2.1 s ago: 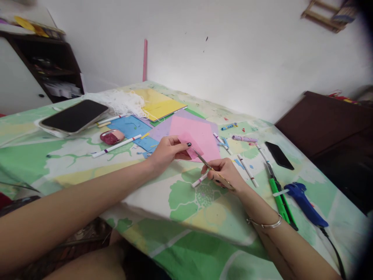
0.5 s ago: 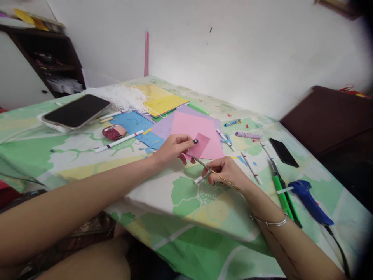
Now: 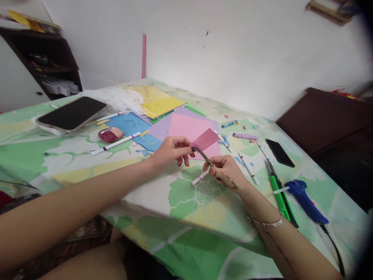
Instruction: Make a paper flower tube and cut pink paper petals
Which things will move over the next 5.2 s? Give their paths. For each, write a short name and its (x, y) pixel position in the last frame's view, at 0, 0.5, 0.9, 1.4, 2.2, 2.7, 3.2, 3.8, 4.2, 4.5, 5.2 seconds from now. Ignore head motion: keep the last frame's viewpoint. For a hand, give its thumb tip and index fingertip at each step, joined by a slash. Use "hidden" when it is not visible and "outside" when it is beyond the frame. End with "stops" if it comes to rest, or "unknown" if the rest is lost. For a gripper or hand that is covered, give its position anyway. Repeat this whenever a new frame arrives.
pink paper strip: (205, 140) (206, 146) (205, 148) (204, 151) (205, 153) (206, 151) (209, 146) (209, 142) (210, 141) (211, 141) (210, 138)
right hand: (204, 171)/(205, 173) (203, 171)/(205, 173) (204, 172)/(205, 173) (204, 173)/(204, 175) (205, 174)/(205, 175) (205, 171)/(205, 173) (203, 167)/(201, 171) (203, 163)/(200, 170) (203, 162)/(199, 169) (201, 165)/(199, 168) (199, 164)/(199, 168)

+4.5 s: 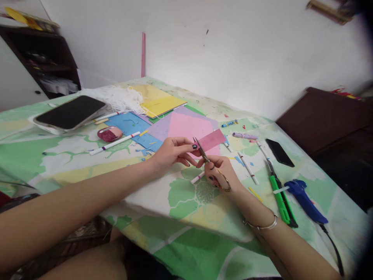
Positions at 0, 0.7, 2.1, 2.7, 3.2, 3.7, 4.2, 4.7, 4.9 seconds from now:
small pink paper petal: hidden hidden (194, 144) (194, 144) (194, 144) (194, 145) (200, 158) stops
left hand: (199, 148)/(197, 151) (199, 147)/(198, 150) (196, 147)/(195, 148) (196, 148)/(195, 149) (196, 148)/(195, 149) (196, 148)/(194, 150) (200, 159)/(199, 160) (199, 163)/(200, 161) (200, 166)/(200, 162)
right hand: (201, 165)/(199, 167) (199, 163)/(199, 167) (202, 162)/(202, 169) (199, 165)/(201, 172) (199, 165)/(201, 171) (198, 165)/(202, 171) (201, 159)/(201, 161) stops

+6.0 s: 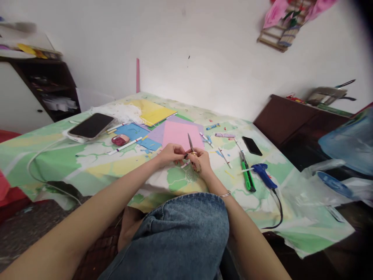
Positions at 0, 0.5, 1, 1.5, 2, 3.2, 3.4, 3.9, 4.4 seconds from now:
gold-handled scissors: (192, 152) (194, 152) (199, 150) (196, 156) stops
small pink paper petal: (186, 154) (187, 154) (181, 143) (178, 140) (180, 143) (180, 146) (180, 147) (180, 147) (179, 144)
left hand: (187, 158)/(186, 156) (187, 155)/(186, 153) (182, 145)/(182, 143) (179, 142)/(179, 139) (181, 144)/(181, 141) (180, 148)/(181, 144) (180, 147)/(181, 144) (180, 147)/(181, 144) (179, 143)/(179, 140)
right hand: (188, 155)/(187, 153) (189, 154)/(190, 155) (193, 152)/(193, 152) (192, 157)/(192, 160) (191, 161)/(192, 165) (190, 164)/(189, 165) (190, 164)/(189, 165) (191, 164)/(189, 165) (191, 161)/(190, 163)

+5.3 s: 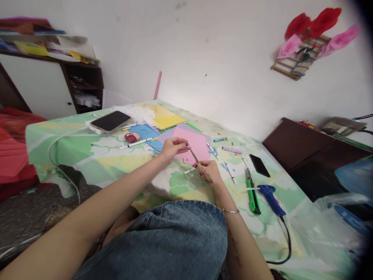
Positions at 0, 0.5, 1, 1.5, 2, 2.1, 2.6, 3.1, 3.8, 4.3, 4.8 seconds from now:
gold-handled scissors: (198, 163) (198, 163) (198, 163) (198, 163) (198, 163) (198, 163) (198, 163) (199, 162) (200, 160) (206, 157) (206, 155)
small pink paper petal: (189, 145) (189, 145) (189, 146) (189, 146) (189, 146) (189, 146) (189, 146) (188, 145) (191, 148) (199, 148) (204, 147)
left hand: (189, 144)/(187, 142) (189, 144)/(187, 142) (189, 144)/(187, 142) (189, 144)/(187, 142) (188, 145)/(187, 142) (188, 145)/(187, 142) (188, 144)/(187, 142) (188, 144)/(186, 142) (190, 148)/(190, 145) (197, 149)/(198, 144) (204, 147)/(202, 144)
right hand: (193, 163)/(193, 167) (193, 164)/(193, 166) (193, 164)/(192, 166) (193, 164)/(193, 166) (193, 164)/(193, 167) (193, 164)/(193, 166) (193, 165)/(192, 166) (194, 163)/(194, 165) (195, 159)/(198, 166) (203, 154)/(201, 162) (202, 155)/(201, 162)

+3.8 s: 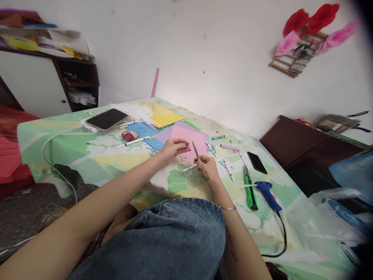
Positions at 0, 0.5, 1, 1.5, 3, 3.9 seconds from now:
gold-handled scissors: (198, 158) (204, 155) (204, 153) (202, 153) (202, 155) (207, 154)
small pink paper petal: (189, 146) (197, 146) (202, 145) (200, 146) (199, 146) (199, 154)
left hand: (189, 146)/(188, 143) (196, 147)/(196, 142) (203, 145)/(200, 142) (200, 145)/(199, 143) (199, 145)/(198, 144) (198, 154)/(201, 151)
right hand: (194, 157)/(196, 163) (201, 152)/(199, 159) (200, 153)/(199, 159) (198, 153)/(200, 162) (196, 155)/(199, 162) (201, 155)/(200, 154)

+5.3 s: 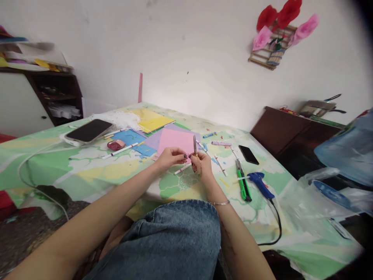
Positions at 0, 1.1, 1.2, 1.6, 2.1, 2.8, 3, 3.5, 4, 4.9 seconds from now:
gold-handled scissors: (195, 153) (191, 161) (190, 165) stops
pink paper strip: (188, 159) (177, 154) (177, 154) (177, 156) stops
left hand: (189, 157)/(187, 156) (179, 149)/(177, 149) (180, 150)/(177, 150) (179, 153)/(177, 153) stops
right hand: (190, 156)/(190, 157) (185, 164)/(189, 166) (184, 169)/(189, 170) (183, 170)/(189, 172) stops

